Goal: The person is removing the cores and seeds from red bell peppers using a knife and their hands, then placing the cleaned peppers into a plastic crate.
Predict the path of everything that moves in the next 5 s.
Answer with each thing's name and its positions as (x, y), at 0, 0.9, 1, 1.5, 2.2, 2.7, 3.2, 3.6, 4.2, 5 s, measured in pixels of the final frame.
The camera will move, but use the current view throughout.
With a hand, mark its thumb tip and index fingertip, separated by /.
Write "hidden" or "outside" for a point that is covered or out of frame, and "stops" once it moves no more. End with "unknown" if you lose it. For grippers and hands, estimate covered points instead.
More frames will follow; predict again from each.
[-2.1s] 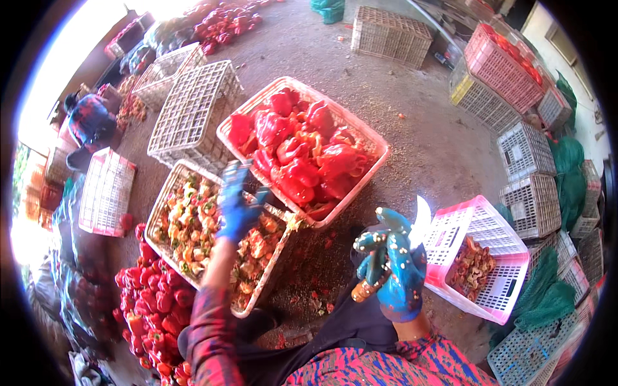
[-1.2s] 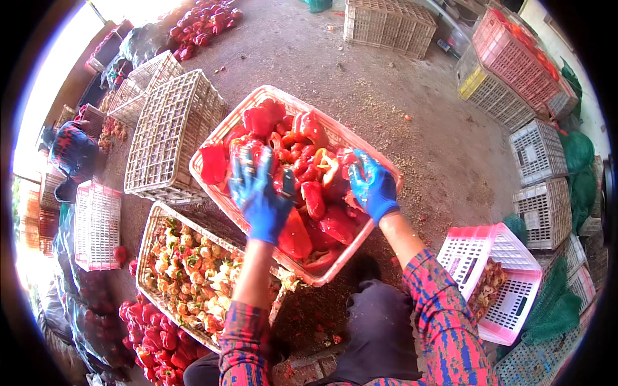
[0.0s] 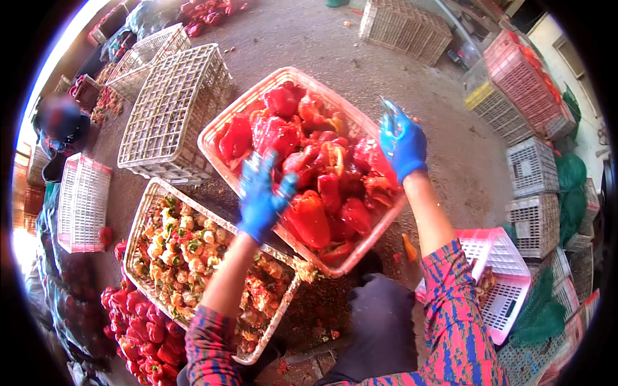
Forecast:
curved knife: (388, 108) (361, 136) (340, 125) (285, 160) (296, 188) (299, 385) (292, 353) (295, 353) (242, 358) (239, 349)
orange-red bell pepper: hidden hidden hidden hidden hidden hidden outside (194, 384) (181, 382) (229, 361)
left hand: (295, 178)/(270, 152) (316, 181)/(303, 160) (324, 194)/(308, 168) (326, 198)/(309, 180) (261, 239)/(269, 215) outside (216, 371)/(212, 372) (197, 380)/outside outside (226, 367)/(208, 350)
right hand: (385, 118)/(387, 102) (365, 144)/(358, 139) (337, 138)/(334, 136) (295, 169)/(296, 166) (280, 208)/(274, 207) outside/(283, 374) (296, 360)/(293, 354) (298, 362)/(297, 354) (250, 373)/(244, 360) (246, 363)/(241, 359)

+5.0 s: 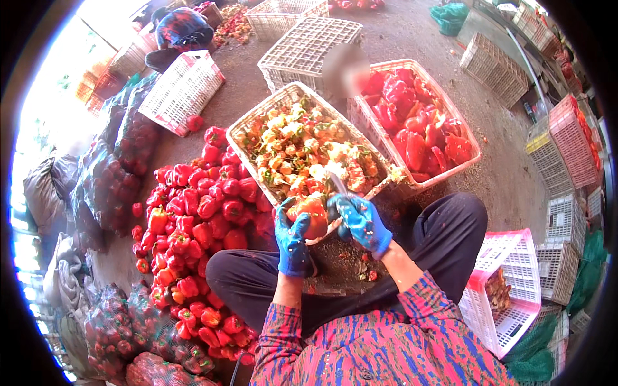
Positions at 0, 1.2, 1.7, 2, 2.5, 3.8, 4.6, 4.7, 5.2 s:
curved knife: (341, 189) (354, 206) (355, 200) (358, 200) (340, 188) (405, 188) (377, 208) (377, 206) (356, 196)
orange-red bell pepper: (309, 214) (337, 209) (345, 207) (346, 208) (338, 204) (385, 206) (361, 235) (357, 237) (339, 234)
left hand: (306, 216)/(294, 200) (343, 215)/(331, 197) (347, 216)/(336, 199) (344, 215)/(338, 196) (335, 217)/(331, 198) (398, 209)/(401, 196) (365, 239)/(368, 226) (359, 236)/(364, 223) (337, 233)/(342, 218)
right hand: (338, 205)/(331, 205) (343, 228)/(345, 196) (351, 221)/(356, 193) (348, 219)/(351, 191) (346, 210)/(341, 191) (398, 211)/(411, 181) (369, 229)/(367, 214) (367, 227)/(362, 217) (349, 211)/(344, 210)

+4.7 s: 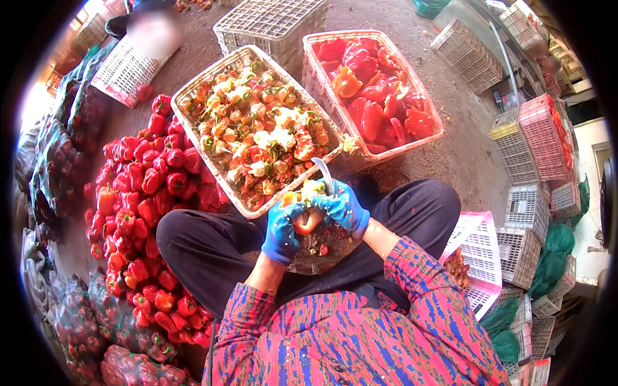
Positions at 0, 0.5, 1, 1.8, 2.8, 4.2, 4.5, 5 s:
curved knife: (326, 178) (304, 166) (299, 166) (281, 152) (326, 190) (240, 148) (255, 158) (264, 217)
orange-red bell pepper: (305, 210) (291, 206) (286, 205) (242, 193) (368, 80) stops
red bell pepper: hidden hidden hidden hidden (148, 240) (201, 161) (221, 182) (215, 171)
left hand: (306, 210)/(311, 195) (282, 206)/(287, 190) (271, 211)/(280, 189) (233, 191)/(230, 176) (147, 231)/(144, 229) (198, 171)/(177, 152) (218, 178)/(201, 165) (210, 169)/(196, 156)
right hand: (315, 200)/(310, 188) (295, 182)/(290, 180) (295, 173)/(287, 177) (273, 158)/(281, 147) (317, 191)/(313, 188) (219, 160)/(215, 157) (247, 173)/(246, 182) (266, 210)/(265, 209)

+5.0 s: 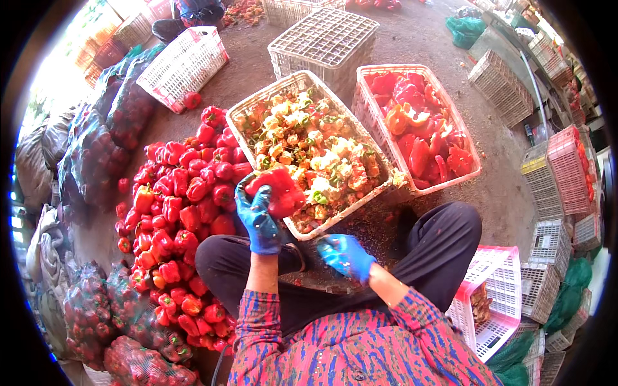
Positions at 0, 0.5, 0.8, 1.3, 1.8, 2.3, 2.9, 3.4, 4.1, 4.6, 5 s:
curved knife: (317, 240) (341, 213) (358, 219) (353, 215) (330, 216) (314, 174) (340, 199) (403, 123) (324, 184) (337, 172) (293, 113)
red bell pepper: (276, 192) (322, 235) (334, 245) (329, 237) (310, 234) (286, 211) (319, 194) (333, 181) (328, 220) (321, 227) (282, 209)
left hand: (272, 190)/(258, 175) (327, 241)/(312, 209) (321, 233)/(319, 220) (325, 233)/(312, 217) (303, 225)/(292, 215) (259, 209)/(259, 195) (317, 183)/(313, 178) (327, 181)/(327, 166) (329, 215)/(336, 198) (318, 217)/(329, 200) (267, 198)/(274, 185)
right hand: (320, 234)/(318, 233) (329, 249)/(327, 214) (348, 248)/(336, 231) (339, 241)/(334, 223) (322, 241)/(321, 223) (303, 200)/(299, 188) (339, 214)/(339, 196) (387, 149)/(392, 117) (331, 217)/(321, 191) (323, 196)/(315, 179) (278, 123)/(287, 111)

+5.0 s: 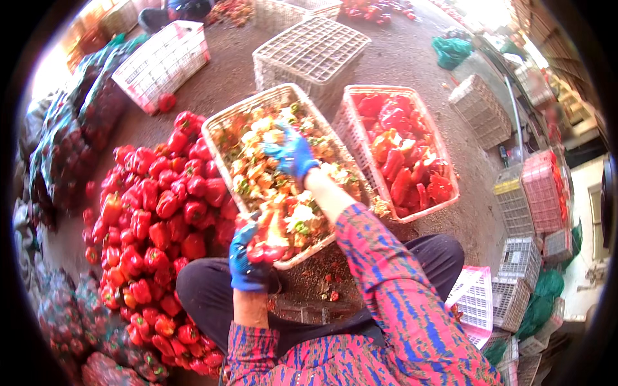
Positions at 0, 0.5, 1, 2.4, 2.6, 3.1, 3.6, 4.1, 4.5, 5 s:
curved knife: (282, 130) (421, 188) (355, 280) (274, 220) (290, 227) (321, 252) (335, 243) (401, 240) (451, 196) (372, 217)
red bell pepper: (267, 238) (399, 143) hidden hidden hidden hidden hidden hidden hidden hidden
small red bell pepper: hidden hidden (153, 242) (247, 234) (263, 239) (265, 235) (315, 264) (360, 249) (368, 203) (372, 238)
left hand: (253, 226)/(260, 212) (371, 115)/(357, 99) (159, 229)/(159, 219) (248, 248)/(230, 212) (264, 241)/(238, 213) (265, 239)/(238, 211) (317, 260)/(310, 244) (341, 241)/(342, 233) (361, 189)/(365, 183) (388, 240)/(389, 217)
right hand: (265, 141)/(275, 127) (405, 199)/(416, 179) (358, 290)/(356, 289) (258, 245)/(255, 215) (289, 249)/(284, 235) (318, 268)/(315, 260) (324, 265)/(321, 243) (378, 253)/(378, 247) (438, 198)/(449, 185) (377, 243)/(374, 218)

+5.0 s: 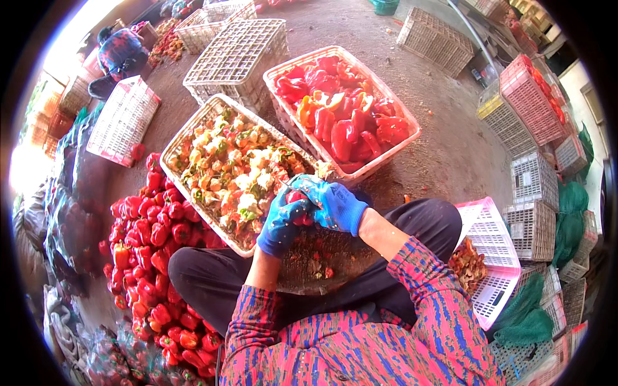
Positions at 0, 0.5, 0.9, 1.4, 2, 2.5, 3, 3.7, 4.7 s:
curved knife: (293, 185) (295, 182) (343, 182) (327, 242) (330, 254) (321, 249) (161, 220) (238, 201) (244, 235)
small red bell pepper: (298, 206) (283, 213) (295, 114) hidden hidden hidden hidden hidden hidden
large red bell pepper: hidden hidden hidden (182, 268) (211, 253) (217, 271) (141, 233) (232, 238) (227, 242)
left hand: (307, 202)/(312, 179) (279, 211)/(279, 198) (278, 124)/(287, 120) (173, 283)/(171, 280) (216, 257)/(197, 255) (216, 263)/(208, 268) (140, 245)/(129, 239) (222, 248)/(219, 218) (232, 243)/(213, 233)
right hand: (311, 209)/(294, 186) (288, 190)/(286, 177) (335, 176)/(332, 163) (326, 250)/(322, 246) (328, 261)/(328, 254) (320, 256)/(321, 247) (156, 245)/(157, 207) (232, 223)/(223, 202) (245, 247)/(251, 247)

